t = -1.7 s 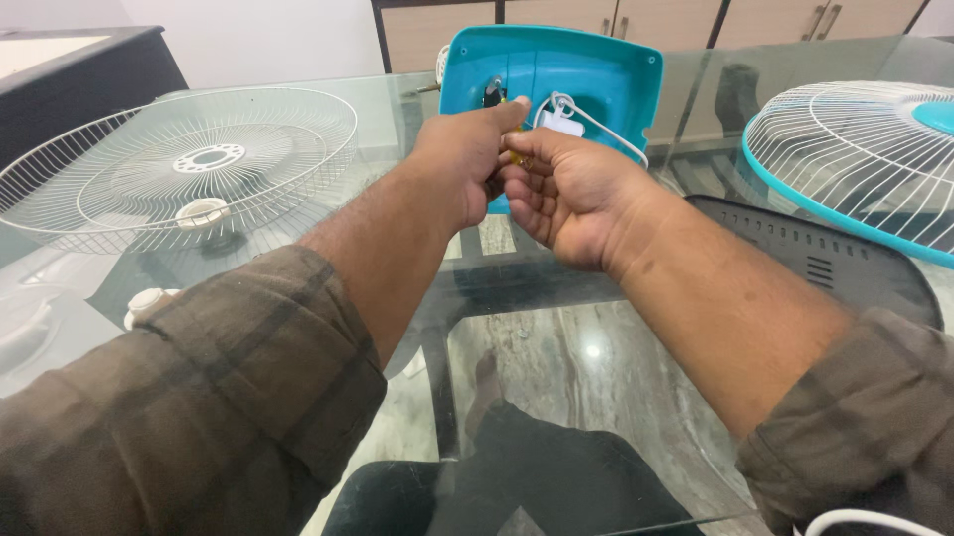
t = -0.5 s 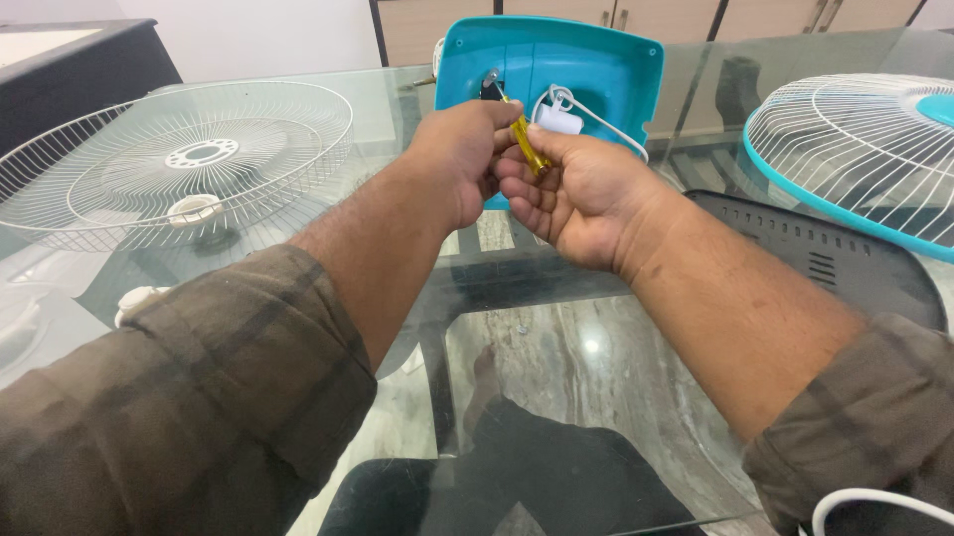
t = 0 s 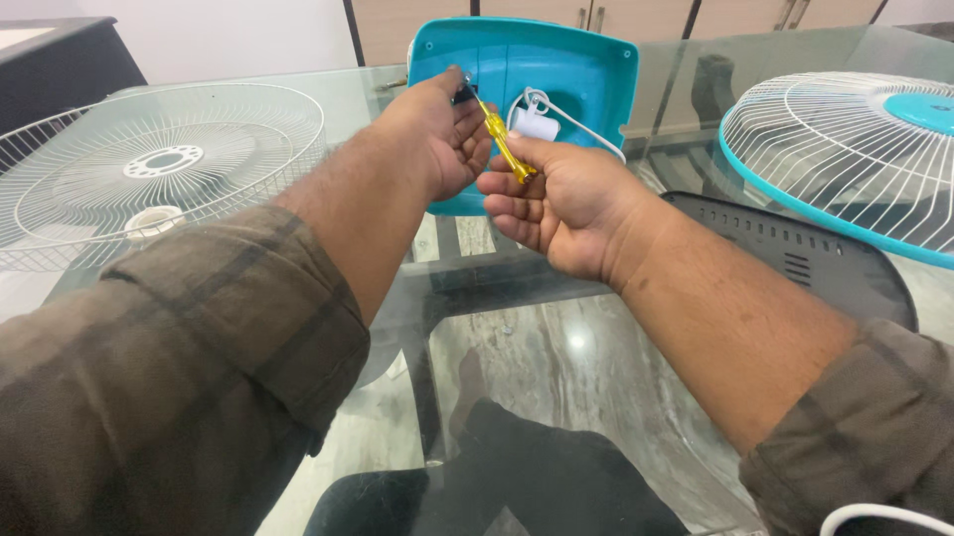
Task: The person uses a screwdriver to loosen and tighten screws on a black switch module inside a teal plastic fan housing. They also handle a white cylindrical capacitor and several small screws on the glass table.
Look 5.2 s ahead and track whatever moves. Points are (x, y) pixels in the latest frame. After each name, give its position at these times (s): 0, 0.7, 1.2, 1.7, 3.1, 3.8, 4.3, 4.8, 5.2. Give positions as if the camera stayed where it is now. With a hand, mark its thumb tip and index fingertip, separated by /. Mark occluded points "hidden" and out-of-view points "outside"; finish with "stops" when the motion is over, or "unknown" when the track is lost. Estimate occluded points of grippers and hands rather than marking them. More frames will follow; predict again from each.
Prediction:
yellow-handled screwdriver: (501, 137) (496, 180) (479, 215) (478, 215) (478, 228) stops
left hand: (452, 70)/(477, 100) (451, 133)/(456, 146) (374, 218)/(362, 225) (283, 282)/(266, 274) (300, 276)/(285, 268) (296, 283)/(298, 271) (310, 271)/(308, 267) (307, 274)/(304, 261) (293, 281)/(299, 249)
right hand: (516, 133)/(497, 168) (516, 196)/(507, 219) (496, 233)/(503, 234) (498, 235)/(506, 232) (495, 247)/(507, 239) (490, 252)/(503, 244) stops

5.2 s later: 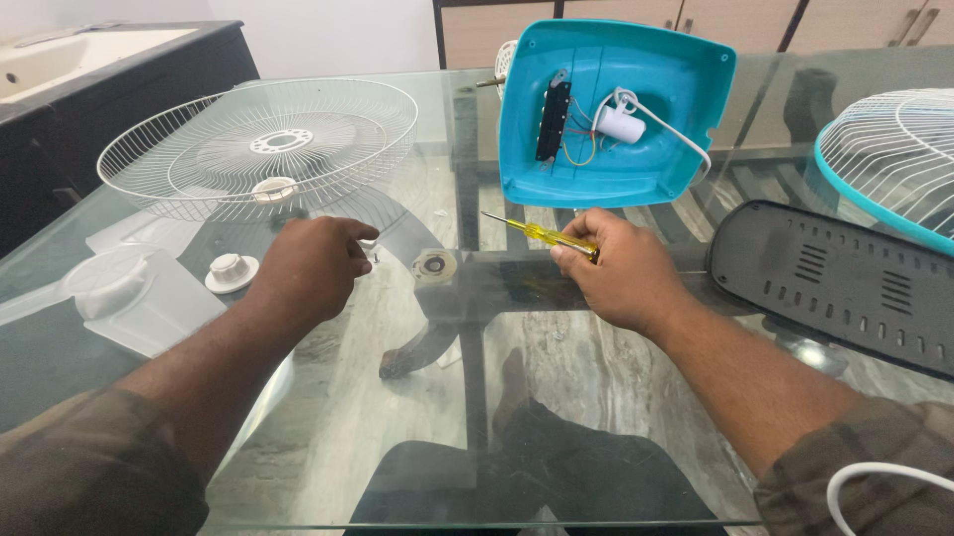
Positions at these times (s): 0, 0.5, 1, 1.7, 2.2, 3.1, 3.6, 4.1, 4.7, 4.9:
yellow-handled screwdriver: (541, 232) (544, 221) (568, 194) (586, 192) (586, 190) (648, 165) (628, 172) (669, 171) (685, 185) (649, 199)
black switch module: (553, 121) (553, 121) (553, 121) (553, 121) (553, 121) (553, 177) stops
left hand: (364, 266)/(372, 236) (383, 259)/(358, 214) (486, 227)/(463, 207) (539, 186)/(545, 158) (515, 171)/(533, 153) (540, 188)/(529, 169) (505, 198)/(499, 178) (505, 227)/(495, 190) (504, 224)/(491, 212) (504, 205)/(480, 191)
right hand: (555, 252)/(564, 247) (564, 241)/(568, 241) (585, 217)/(580, 220) (609, 202)/(596, 209) (612, 198)/(597, 207) (683, 173)/(640, 205) (633, 191)/(613, 197) (662, 188)/(644, 200) (697, 183)/(659, 203) (657, 198)/(628, 199)

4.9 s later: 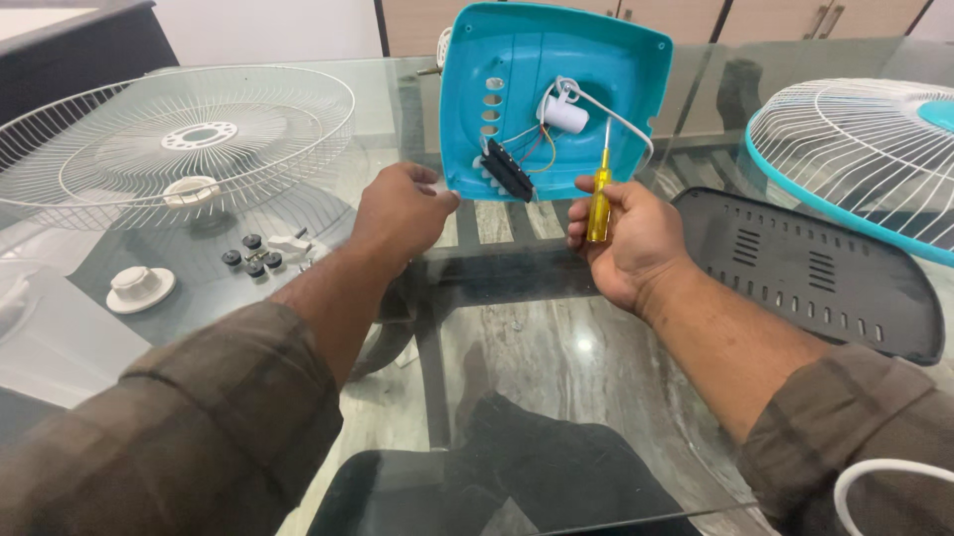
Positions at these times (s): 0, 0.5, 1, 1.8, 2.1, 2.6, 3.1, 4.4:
yellow-handled screwdriver: (602, 185) (591, 188) (575, 188) (528, 174) (504, 169) (501, 166) (503, 165) (493, 156)
teal plastic fan housing: (553, 103) (550, 101) (490, 114) (499, 110) stops
left hand: (458, 195)/(432, 180) (448, 175)/(442, 175) (384, 179)/(389, 188) (522, 268)/(497, 203) (509, 245)/(479, 215) (503, 236)/(483, 213) (505, 232)/(484, 210) (494, 212)/(467, 177)
right hand: (610, 183)/(582, 185) (599, 189)/(573, 188) (578, 190)/(564, 192) (528, 175)/(520, 179) (511, 177)/(489, 177) (508, 192)/(492, 183) (510, 190)/(493, 184) (547, 161)/(546, 173)

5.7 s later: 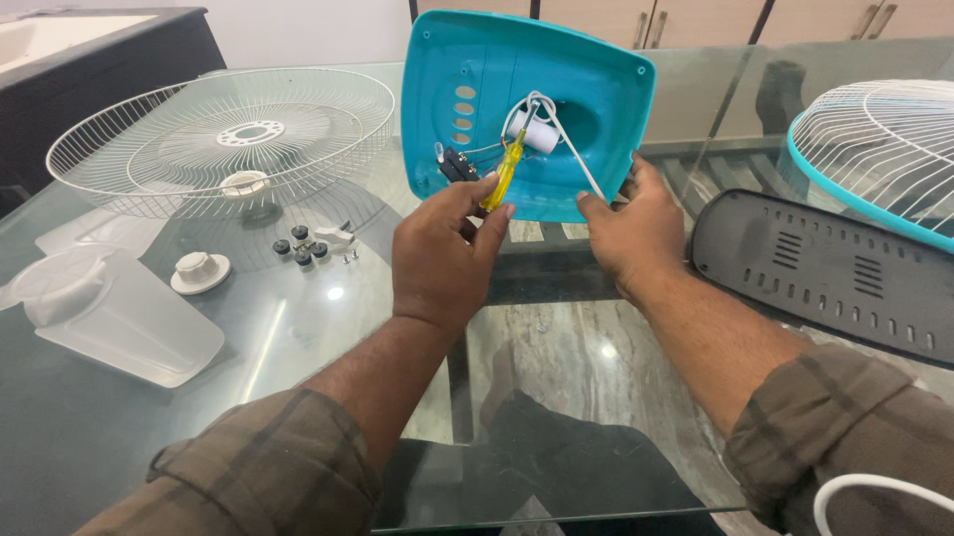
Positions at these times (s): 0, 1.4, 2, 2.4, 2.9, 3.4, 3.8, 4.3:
left hand: (511, 208)/(496, 176) (506, 208)/(507, 187) (512, 208)/(507, 179) (527, 200)/(501, 175) (492, 192)/(494, 162) (482, 194)/(472, 163) (488, 189)/(477, 159) (504, 186)/(491, 176)
right hand: (582, 199)/(621, 154) (579, 201)/(625, 154) (579, 201)/(623, 157) (574, 199)/(624, 154) (574, 202)/(624, 158) (580, 193)/(652, 145) (524, 155)/(507, 173) (511, 138)/(491, 156)

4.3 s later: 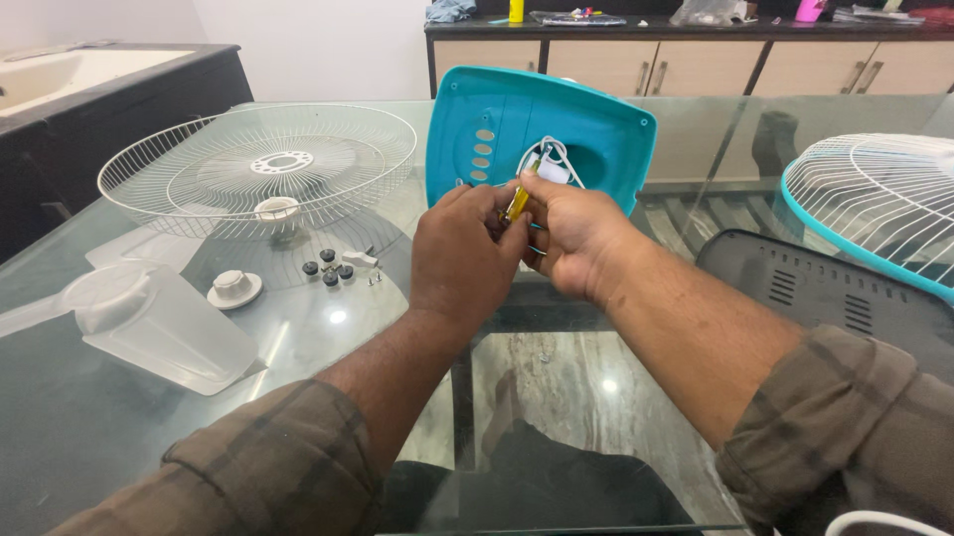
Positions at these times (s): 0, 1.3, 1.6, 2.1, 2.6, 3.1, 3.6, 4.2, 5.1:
yellow-handled screwdriver: (522, 192) (531, 195) (536, 192) (537, 191) (541, 189) (540, 185) (555, 196) (557, 182) (549, 183)
left hand: (523, 217)/(511, 207) (543, 224)/(525, 206) (549, 218)/(528, 209) (546, 226)/(528, 199) (554, 217)/(523, 215) (538, 186)/(543, 235) (540, 172)/(559, 203) (547, 175)/(574, 219) (565, 195)/(564, 243)
right hand: (529, 172)/(510, 188) (537, 168)/(513, 189) (542, 174)/(521, 192) (541, 170)/(519, 189) (547, 166)/(527, 184) (540, 162)/(529, 185) (555, 155)/(533, 184) (561, 158)/(545, 185) (559, 172)/(528, 186)

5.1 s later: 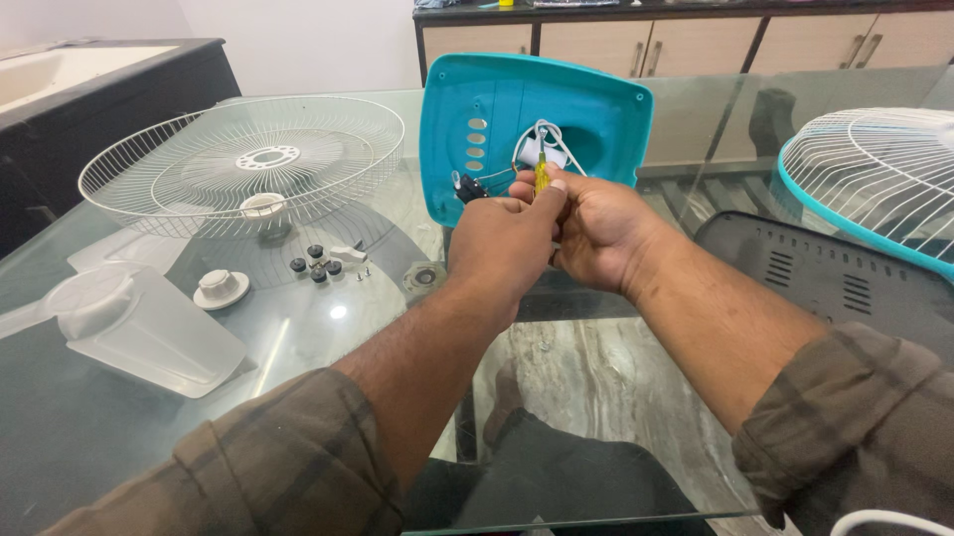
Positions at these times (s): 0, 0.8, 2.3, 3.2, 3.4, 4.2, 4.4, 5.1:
yellow-handled screwdriver: (541, 176) (545, 172) (560, 177) (550, 160) (549, 159) (550, 159) (558, 164) (554, 174)
left hand: (557, 187)/(558, 236) (560, 177)/(557, 241) (555, 160)/(569, 184) (547, 163)/(565, 181) (534, 152)/(567, 173) (543, 144)/(560, 170) (539, 155)/(584, 184) (573, 170)/(565, 217)
right hand: (551, 164)/(520, 180) (554, 158)/(523, 175) (540, 125)/(535, 166) (547, 117)/(552, 172) (552, 137)/(563, 168) (566, 139)/(561, 165) (562, 140)/(569, 163) (549, 146)/(540, 164)

